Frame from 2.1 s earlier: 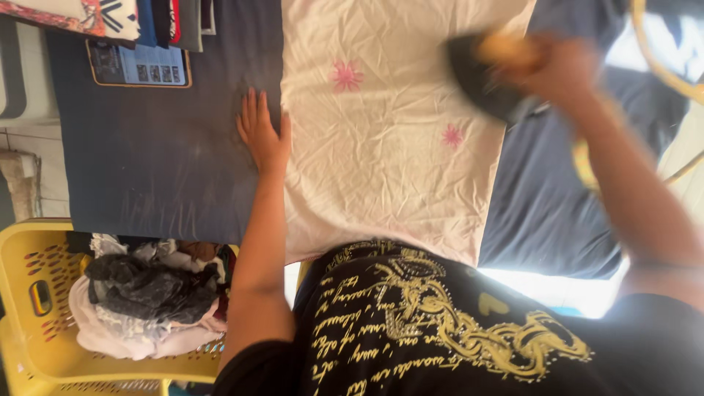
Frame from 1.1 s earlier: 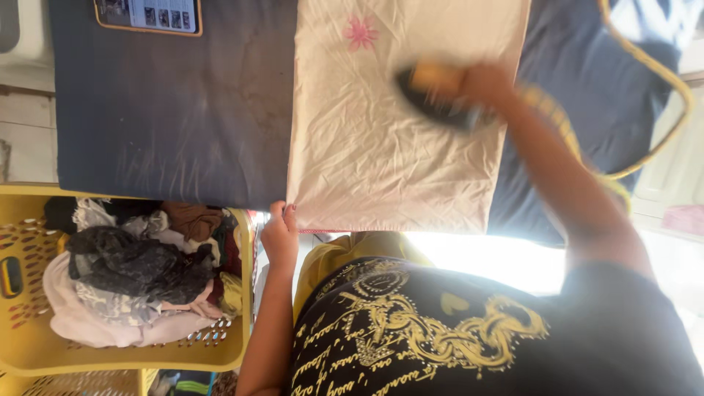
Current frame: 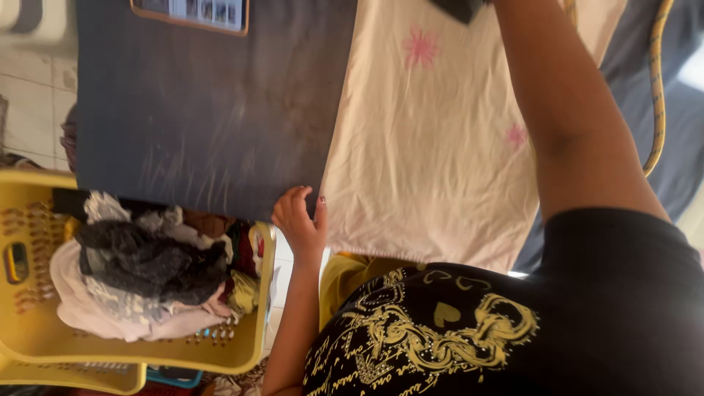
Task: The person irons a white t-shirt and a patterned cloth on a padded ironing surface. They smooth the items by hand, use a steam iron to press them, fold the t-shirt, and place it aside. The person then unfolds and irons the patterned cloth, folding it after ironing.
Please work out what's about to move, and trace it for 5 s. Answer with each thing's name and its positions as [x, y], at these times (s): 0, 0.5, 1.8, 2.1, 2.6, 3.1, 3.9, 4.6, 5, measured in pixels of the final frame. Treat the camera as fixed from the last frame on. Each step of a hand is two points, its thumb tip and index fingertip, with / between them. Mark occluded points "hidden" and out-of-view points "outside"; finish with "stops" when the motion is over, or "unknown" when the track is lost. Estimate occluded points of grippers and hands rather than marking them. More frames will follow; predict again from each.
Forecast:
black steam iron with wooden handle: [431, 124] [463, 13] [676, 41] [676, 41] [676, 41] [676, 41] [676, 41] [678, 15] [503, 83]
cream cloth with pink flowers: [440, 126] [440, 126] [440, 126] [421, 124] [449, 246] [432, 162] [409, 131] stops
left hand: [318, 205]/[307, 198] [307, 214]/[309, 216] [320, 213]/[308, 215] [315, 213]/[307, 214] [275, 315]/[272, 295] [269, 135]/[267, 126] [409, 109]/[410, 72] [288, 186]/[278, 186] [296, 189]/[286, 186]

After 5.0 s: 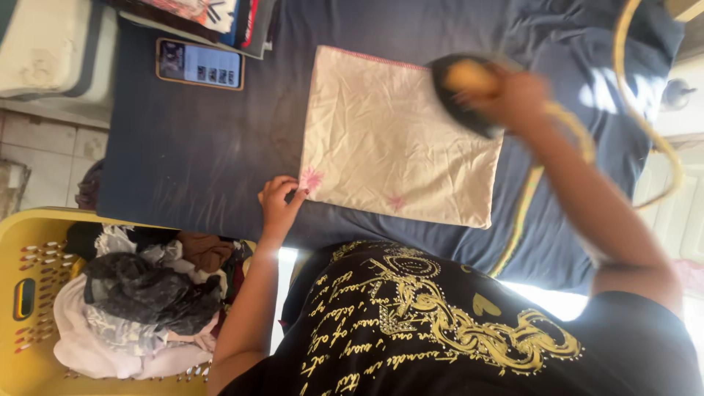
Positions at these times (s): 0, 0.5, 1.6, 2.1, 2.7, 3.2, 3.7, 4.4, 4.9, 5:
black steam iron with wooden handle: [475, 93] [363, 95] [467, 154] [551, 77] [591, 69] stops
cream cloth with pink flowers: [401, 137] [401, 137] [401, 137] [401, 137] [401, 137] [459, 111] [407, 98] [378, 99] [384, 113] [392, 97]
left hand: [308, 191]/[300, 188] [302, 189]/[295, 196] [306, 168]/[287, 145] [286, 161]/[268, 140] [314, 197]/[304, 174] [294, 178]/[290, 176] [297, 176]/[298, 177] [300, 195]/[300, 189] [299, 200]/[297, 198] [301, 145]/[299, 141]
right hand: [462, 103]/[486, 70] [359, 95]/[383, 82] [436, 183]/[453, 161] [516, 74]/[548, 84] [479, 141]/[504, 120] [629, 124]/[630, 119] unknown

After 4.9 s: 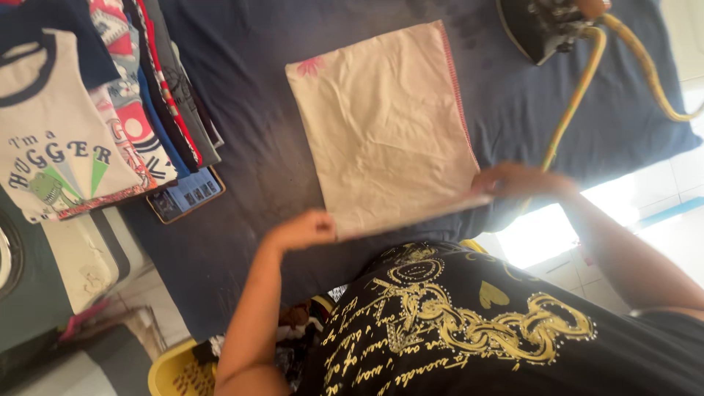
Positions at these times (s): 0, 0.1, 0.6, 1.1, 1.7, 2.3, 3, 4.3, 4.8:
black steam iron with wooden handle: [544, 26] [544, 26] [544, 26] [573, 23] [441, 52] [370, 82] [592, 82] [593, 64] [593, 64]
cream cloth with pink flowers: [387, 130] [389, 114] [397, 97] [391, 101] stops
left hand: [333, 233]/[331, 231] [321, 183]/[318, 179] [312, 71]/[300, 62] [325, 160]/[319, 158] [332, 154]/[328, 154] [338, 153]/[333, 152] [322, 160]/[315, 158] [465, 165]/[456, 146] [476, 196]/[471, 173]
right hand: [486, 188]/[475, 185] [487, 142]/[475, 139] [458, 34]/[465, 17] [596, 14]/[618, 4] [448, 71]/[472, 37] [374, 87]/[402, 71] [596, 86]/[624, 58] outside [573, 149]/[575, 134]

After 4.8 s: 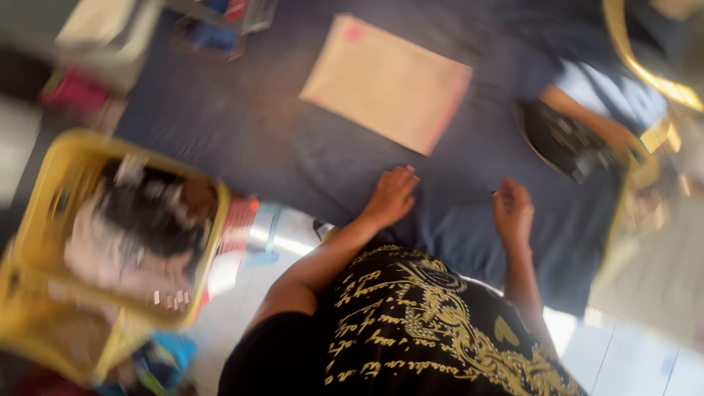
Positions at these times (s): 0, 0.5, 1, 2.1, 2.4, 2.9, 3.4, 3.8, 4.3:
cream cloth with pink flowers: [387, 85] [387, 85] [337, 128] [202, 150] [210, 151] [222, 158] [208, 166] [213, 169] [207, 170]
left hand: [411, 200]/[415, 178] [343, 229]/[332, 207] [268, 229]/[258, 217] [150, 196]/[138, 175] [168, 204]/[148, 186] [176, 201]/[184, 195] [122, 213]/[129, 204] [115, 214]/[122, 205] [116, 215]/[123, 208]
right hand: [502, 195]/[509, 183] [406, 146]/[407, 135] [366, 154]/[369, 130] [221, 144]/[212, 115] [264, 148]/[259, 133] [279, 150]/[279, 147] [279, 135]/[274, 132] [282, 132]/[275, 131] [274, 136]/[269, 135]

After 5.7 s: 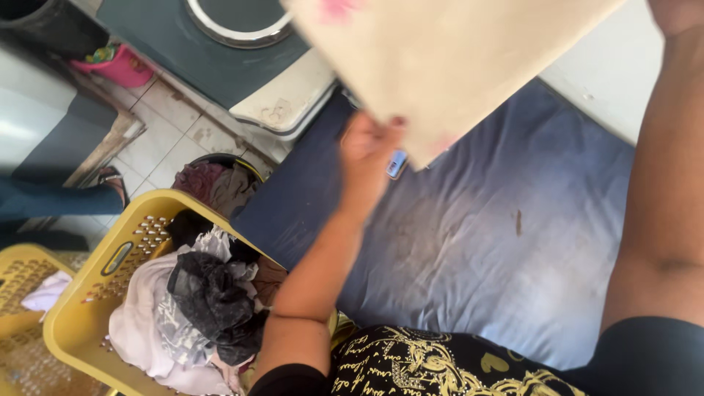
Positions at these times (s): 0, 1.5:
left hand: [400, 129]/[396, 124] [402, 376]/[400, 362]
right hand: outside [435, 294]/[437, 273]

